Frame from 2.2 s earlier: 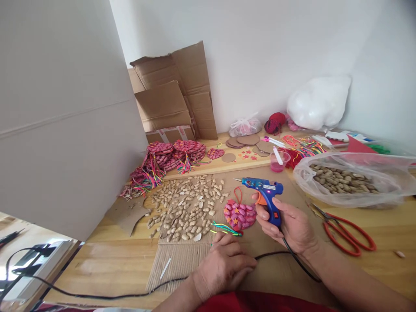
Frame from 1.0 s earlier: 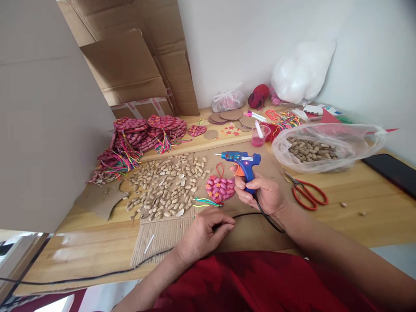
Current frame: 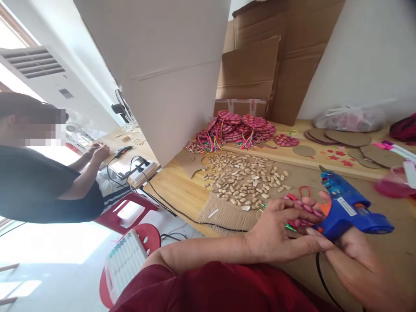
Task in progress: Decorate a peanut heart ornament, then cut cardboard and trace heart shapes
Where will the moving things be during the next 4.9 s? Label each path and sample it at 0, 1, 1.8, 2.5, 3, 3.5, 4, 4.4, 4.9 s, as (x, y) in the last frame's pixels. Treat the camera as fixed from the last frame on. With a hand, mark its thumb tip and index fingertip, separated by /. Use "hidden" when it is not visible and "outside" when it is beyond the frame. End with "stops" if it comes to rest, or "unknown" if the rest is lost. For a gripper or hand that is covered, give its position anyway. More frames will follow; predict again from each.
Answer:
blue hot glue gun: (343, 208) (164, 154) (181, 160) (181, 162) (185, 162) stops
pink peanut heart ornament with stars: (303, 213) (303, 213) (303, 213) (303, 213) (303, 213) (301, 213) (304, 209) (321, 204) (320, 212)
left hand: (338, 253)/(324, 221) (171, 157)/(174, 158) (180, 161)/(181, 164) (179, 167)/(176, 170) (237, 191)/(237, 186) (288, 233)/(286, 225) (291, 231)/(288, 230) (296, 197)/(288, 194) (309, 207)/(300, 207)
right hand: (303, 233)/(305, 195) (231, 256)/(220, 242) (257, 244)/(248, 244) (277, 250)/(269, 246) (323, 230)/(327, 214) (318, 230)/(319, 216) (318, 213)/(326, 212) (337, 211)/(345, 205) (316, 212)/(320, 196)

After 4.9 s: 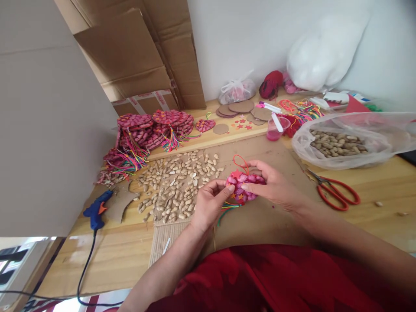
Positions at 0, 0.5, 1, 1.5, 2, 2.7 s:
pink peanut heart ornament with stars: (243, 186) (238, 187) (241, 195) (238, 187) (231, 177) (232, 176)
left hand: (235, 186)/(233, 186) (232, 186)/(230, 187) (235, 189)/(231, 191) (229, 183)/(227, 183) (224, 182)/(220, 176) (223, 180)/(223, 176)
right hand: (242, 185)/(241, 167) (235, 188)/(236, 170) (230, 180)/(234, 174) (236, 192)/(236, 175) (232, 187)/(237, 166) (238, 171)/(233, 169)

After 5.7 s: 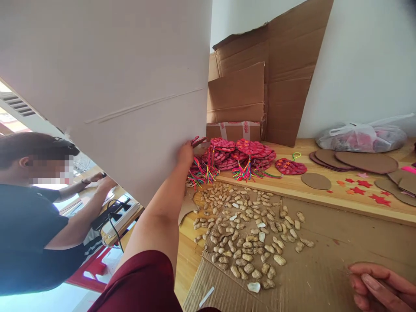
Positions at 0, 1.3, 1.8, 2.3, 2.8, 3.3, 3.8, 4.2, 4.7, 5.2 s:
pink peanut heart ornament with stars: (197, 144) (194, 160) stops
left hand: (196, 148)/(191, 145) (197, 167)/(192, 159) (197, 167)/(190, 160) (208, 174)/(207, 178) (225, 198)/(226, 190) (218, 197)/(224, 190) (224, 199)/(232, 194) (226, 200)/(233, 198) (222, 199)/(231, 191) (229, 202)/(236, 198)

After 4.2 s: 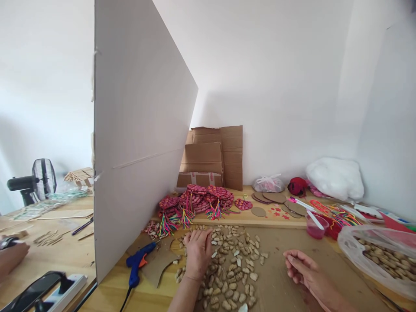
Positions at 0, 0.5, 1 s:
right hand: (288, 254)/(284, 258) (280, 247)/(281, 252) unknown

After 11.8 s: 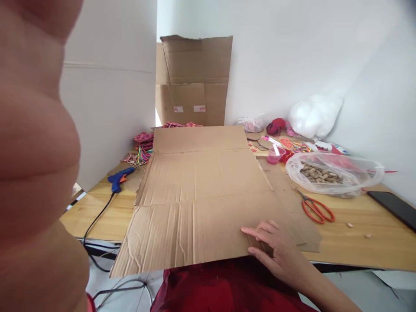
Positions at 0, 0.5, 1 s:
right hand: (253, 244)/(244, 230) (266, 237)/(256, 227) (270, 180)/(270, 176)

